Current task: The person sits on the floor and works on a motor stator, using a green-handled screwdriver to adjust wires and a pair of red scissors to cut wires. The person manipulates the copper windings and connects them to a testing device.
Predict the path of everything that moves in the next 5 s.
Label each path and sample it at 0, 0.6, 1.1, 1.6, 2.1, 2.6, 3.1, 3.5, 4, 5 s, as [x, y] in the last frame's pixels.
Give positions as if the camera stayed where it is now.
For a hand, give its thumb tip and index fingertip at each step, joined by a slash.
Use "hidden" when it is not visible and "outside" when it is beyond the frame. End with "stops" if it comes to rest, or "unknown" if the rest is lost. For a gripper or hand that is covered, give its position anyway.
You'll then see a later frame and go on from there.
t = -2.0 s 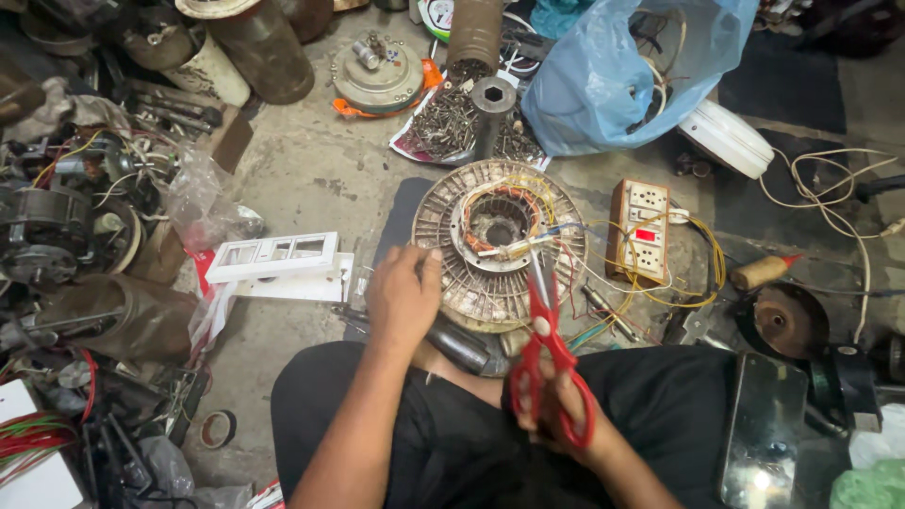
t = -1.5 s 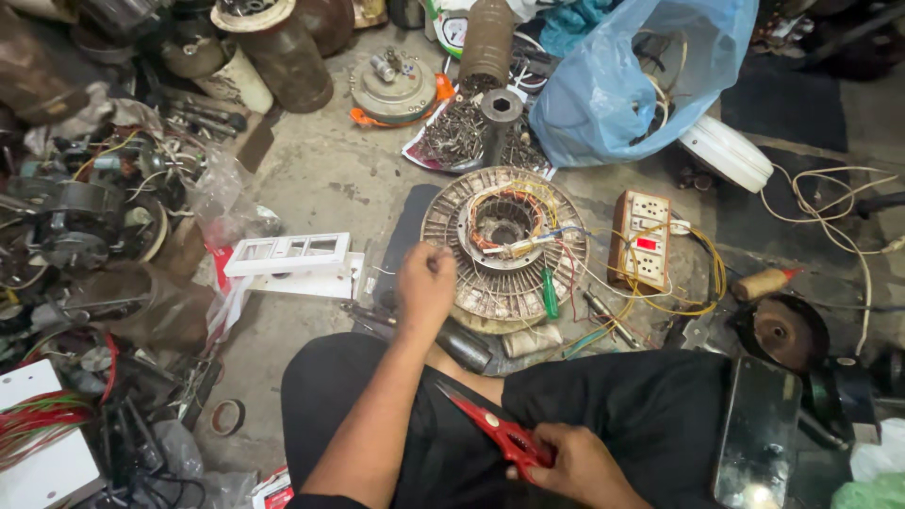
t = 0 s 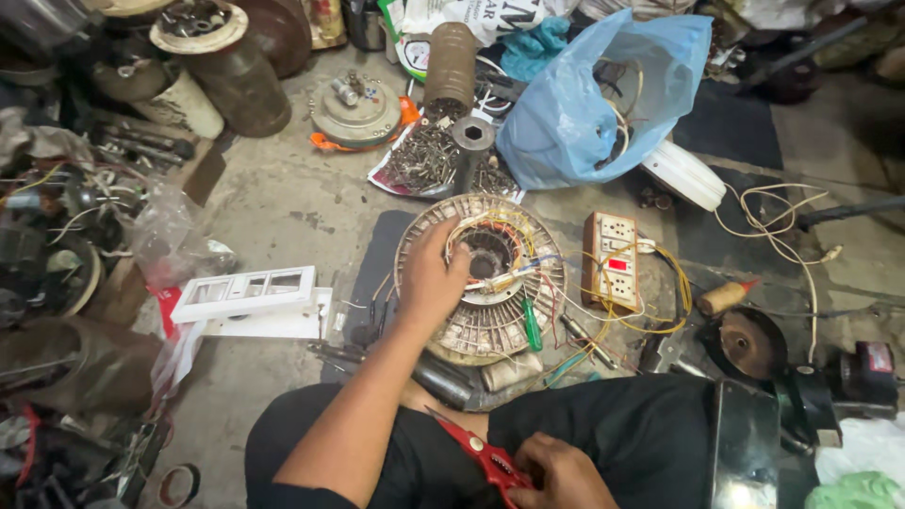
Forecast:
motor stator with copper windings: [488, 257] [479, 256] [486, 260] [498, 260] [484, 264] [485, 272] [486, 276] [480, 275] [487, 280] [484, 273]
left hand: [460, 247]/[452, 215] [460, 245]/[448, 223] [455, 237]/[448, 235] [458, 237]/[451, 247] [465, 259]/[445, 269] [460, 239]/[440, 253] [460, 270]/[447, 261] [461, 280]/[448, 254] [473, 257]/[458, 234] [404, 241]/[415, 233]
right hand: [513, 497]/[521, 465] [488, 217]/[481, 201] [499, 252]/[506, 219] [504, 242]/[469, 220] [475, 239]/[435, 206] [518, 278]/[537, 259] [527, 244]/[526, 255] [485, 178]/[490, 161] [437, 106]/[429, 52] [489, 254]/[491, 227]

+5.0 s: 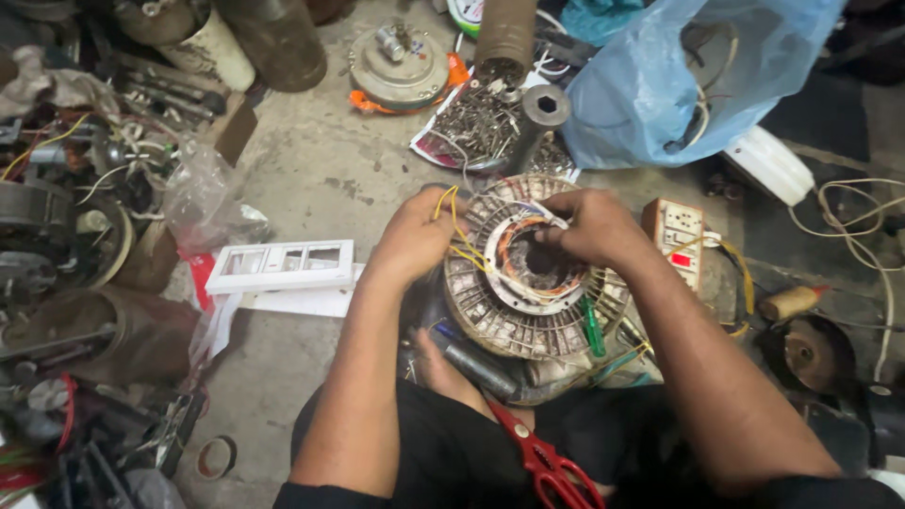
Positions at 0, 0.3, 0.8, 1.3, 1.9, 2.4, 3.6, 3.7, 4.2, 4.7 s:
motor stator with copper windings: [536, 259] [536, 256] [541, 248] [552, 249] [547, 251] [539, 255] stops
left hand: [451, 216]/[463, 208] [432, 202]/[442, 194] [403, 198]/[400, 168] [536, 283]/[547, 271] [528, 289]/[545, 275] [493, 275]/[500, 251] [505, 288]/[508, 270] stops
right hand: [543, 237]/[547, 207] [585, 242]/[593, 210] [612, 412]/[608, 391] [622, 462]/[613, 442] [620, 457]/[612, 439] [553, 314]/[564, 296] [541, 302]/[556, 297] stops

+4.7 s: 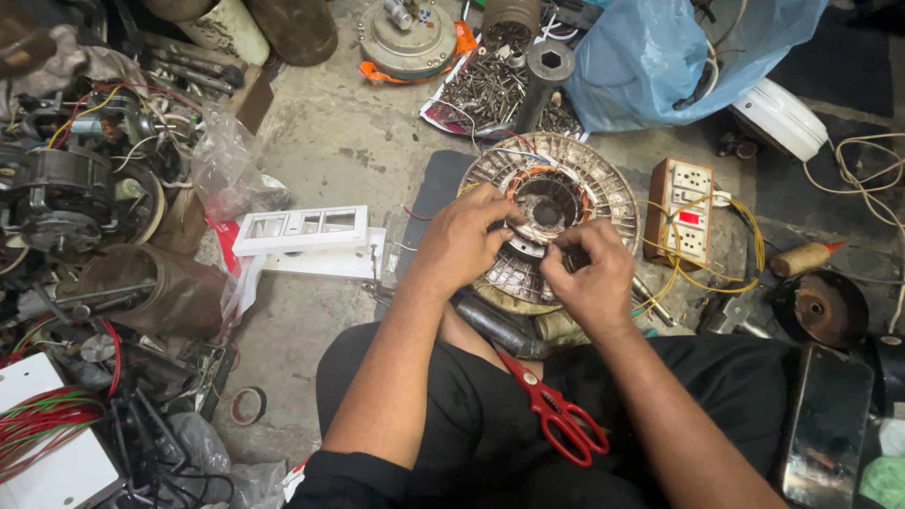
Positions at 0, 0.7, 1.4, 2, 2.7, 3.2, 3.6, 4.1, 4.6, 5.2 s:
length of white binding thread: hidden hidden hidden hidden hidden hidden hidden hidden [579, 314] [552, 307]
left hand: [510, 238]/[518, 219] [509, 236]/[517, 219] [514, 235]/[519, 219] [524, 241]/[525, 221] [522, 247]/[529, 222] [552, 242]/[557, 223] [489, 210]/[477, 188] [537, 309]/[552, 278] [534, 313]/[531, 303] [535, 289]/[536, 288]
right hand: [554, 248]/[562, 242] [551, 250]/[557, 240] [555, 247]/[563, 240] [549, 248]/[557, 239] [555, 247]/[563, 241] [668, 291]/[681, 274] [552, 327]/[558, 300] [555, 309]/[554, 301] [624, 326]/[628, 321] [568, 317]/[565, 319]

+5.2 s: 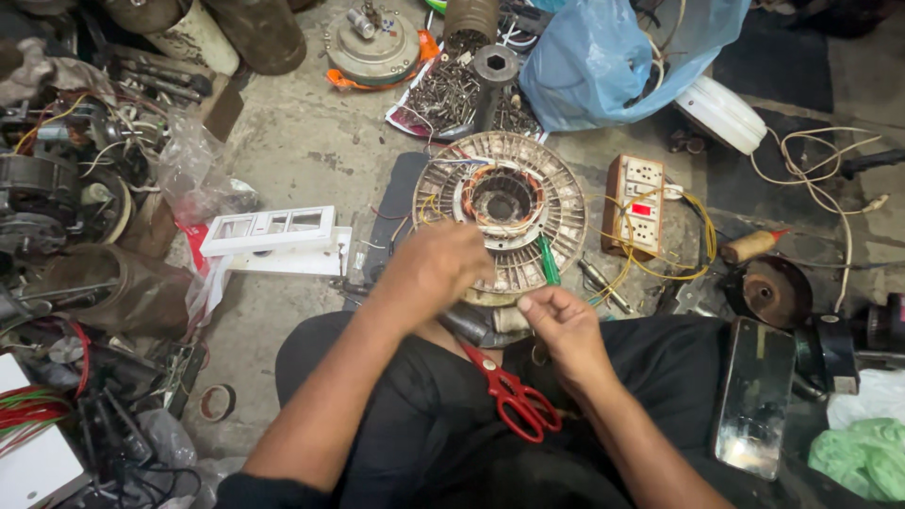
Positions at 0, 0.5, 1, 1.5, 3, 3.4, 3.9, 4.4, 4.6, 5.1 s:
motor stator with copper windings: [502, 204] [502, 204] [502, 204] [502, 204] [502, 203] [502, 203] [500, 203] [507, 206] [510, 196] [513, 181]
spool of white thread: [512, 320] [512, 320] [495, 309] [498, 306] [503, 320] stops
length of white binding thread: [506, 294] [519, 278] [544, 394] [549, 394] [512, 337] [509, 339] stops
left hand: [485, 275]/[486, 273] [463, 204]/[459, 196] [434, 190]/[431, 179] [436, 184]/[437, 172] [459, 188]/[461, 180] [459, 188]/[460, 179] [463, 192]/[466, 183] [478, 245]/[492, 212] [485, 239]/[494, 201] [499, 204]/[503, 164]
right hand: [525, 305]/[523, 308] [516, 278]/[523, 282] [618, 416]/[626, 410] [674, 355]/[681, 343] [512, 271]/[517, 275] [502, 261]/[507, 266] [513, 262]/[514, 270] [545, 271]/[544, 273] [545, 257]/[544, 260] [550, 208]/[549, 213]

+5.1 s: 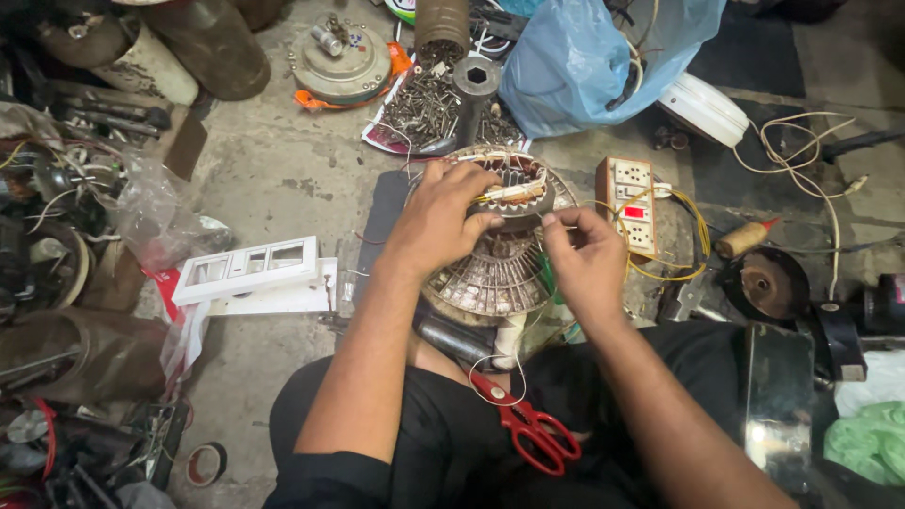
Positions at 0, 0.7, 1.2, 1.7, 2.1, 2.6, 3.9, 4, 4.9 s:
length of white binding thread: [522, 368] [527, 367] [508, 442] [502, 400] [542, 352] [539, 350] [549, 357] [548, 356] [516, 264]
left hand: [496, 223]/[496, 180] [497, 229]/[497, 187] [490, 222]/[485, 175] [494, 217]/[488, 165] [497, 217]/[491, 164] [498, 217]/[492, 165] [487, 196]/[499, 183] [485, 204]/[513, 185] [499, 196]/[496, 195]
right hand: [548, 221]/[546, 225] [535, 216]/[540, 220] [700, 410]/[699, 392] [656, 345]/[676, 336] [547, 207]/[553, 201] [536, 204]/[544, 201] [526, 248]/[535, 250] [526, 248]/[535, 252] [521, 285]/[522, 272]

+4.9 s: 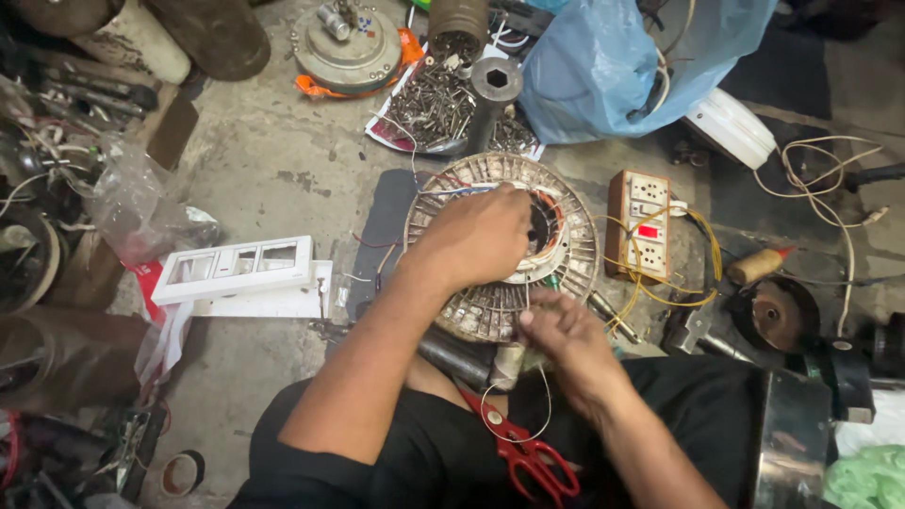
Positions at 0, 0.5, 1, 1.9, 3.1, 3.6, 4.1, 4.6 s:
length of white binding thread: [527, 297] [529, 313] [536, 317] [532, 307] [521, 298] [525, 280] [513, 280] [502, 296]
left hand: [517, 226]/[512, 222] [515, 297]/[513, 291] [534, 282]/[533, 277] [536, 302]/[528, 293] [508, 276]/[518, 264] [521, 266]/[522, 257] [511, 248]/[513, 242] [534, 251]/[518, 241]
right hand: [530, 317]/[530, 302] [520, 312]/[519, 283] [543, 328]/[550, 328] [531, 314]/[539, 307] [533, 296]/[530, 305] [532, 280]/[531, 287] [529, 282]/[528, 292] [523, 295]/[524, 299]

